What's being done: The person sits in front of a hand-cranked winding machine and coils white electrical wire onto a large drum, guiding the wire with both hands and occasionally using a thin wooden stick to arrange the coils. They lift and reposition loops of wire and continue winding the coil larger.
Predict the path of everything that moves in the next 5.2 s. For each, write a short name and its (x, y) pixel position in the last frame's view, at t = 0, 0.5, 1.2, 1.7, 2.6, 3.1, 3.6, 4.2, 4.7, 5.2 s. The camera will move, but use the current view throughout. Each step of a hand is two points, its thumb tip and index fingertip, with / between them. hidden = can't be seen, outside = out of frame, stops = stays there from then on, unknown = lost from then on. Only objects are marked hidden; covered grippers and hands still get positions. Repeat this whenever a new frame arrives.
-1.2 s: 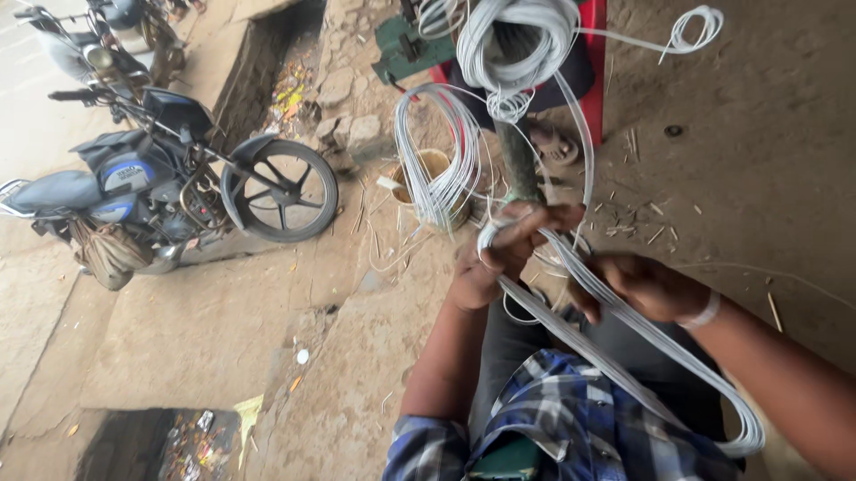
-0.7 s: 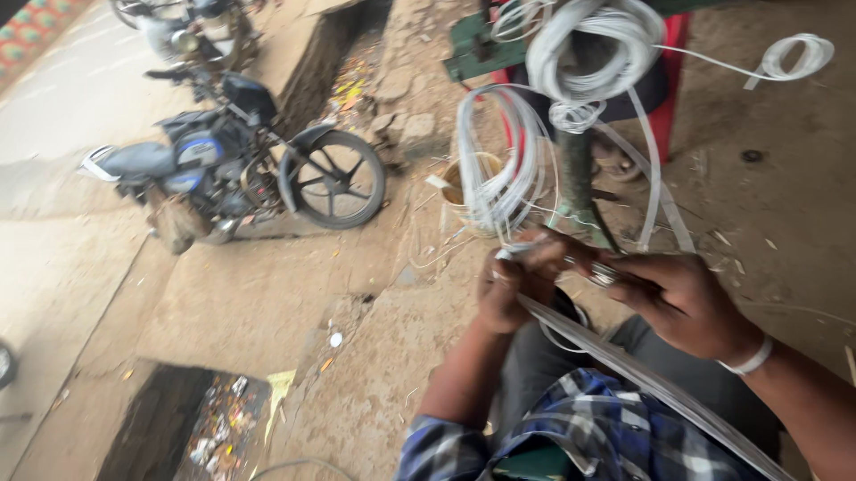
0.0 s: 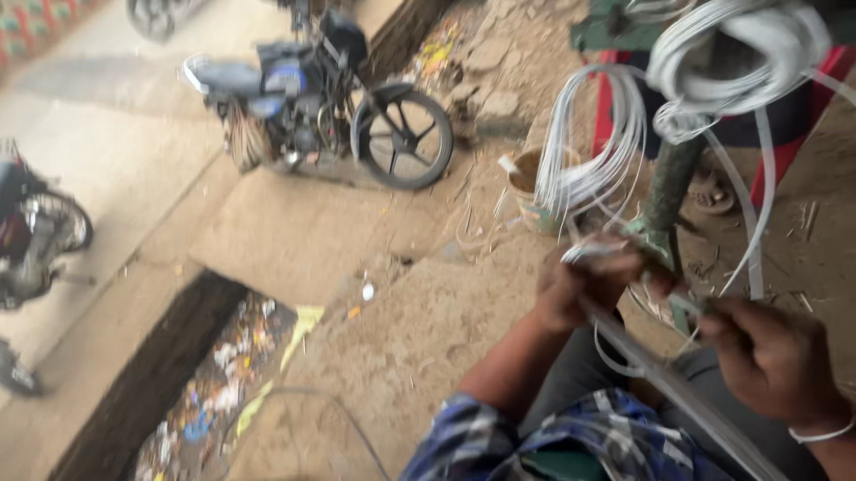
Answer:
long looped bundle of white wire: (675, 387) (671, 389) (643, 348) (640, 327) (771, 370) (733, 407) (750, 411) (745, 363) (763, 348) (739, 327)
left hand: (565, 281)/(641, 272) (532, 259)/(601, 255) (471, 245)/(530, 246) (466, 204)/(508, 170) (687, 351)/(744, 297) (678, 350)/(742, 314) (667, 380)/(732, 350) (652, 326)/(706, 292) (703, 334)/(719, 281) (651, 291)/(669, 242)
right hand: (704, 318)/(705, 305) (695, 329)/(698, 328) (735, 362)/(738, 391) (742, 455)/(774, 361) (663, 387)/(664, 385) (695, 391)/(675, 358) (624, 340)/(639, 310) (690, 382)/(663, 350) (671, 372)/(667, 365) (672, 364)/(681, 368)

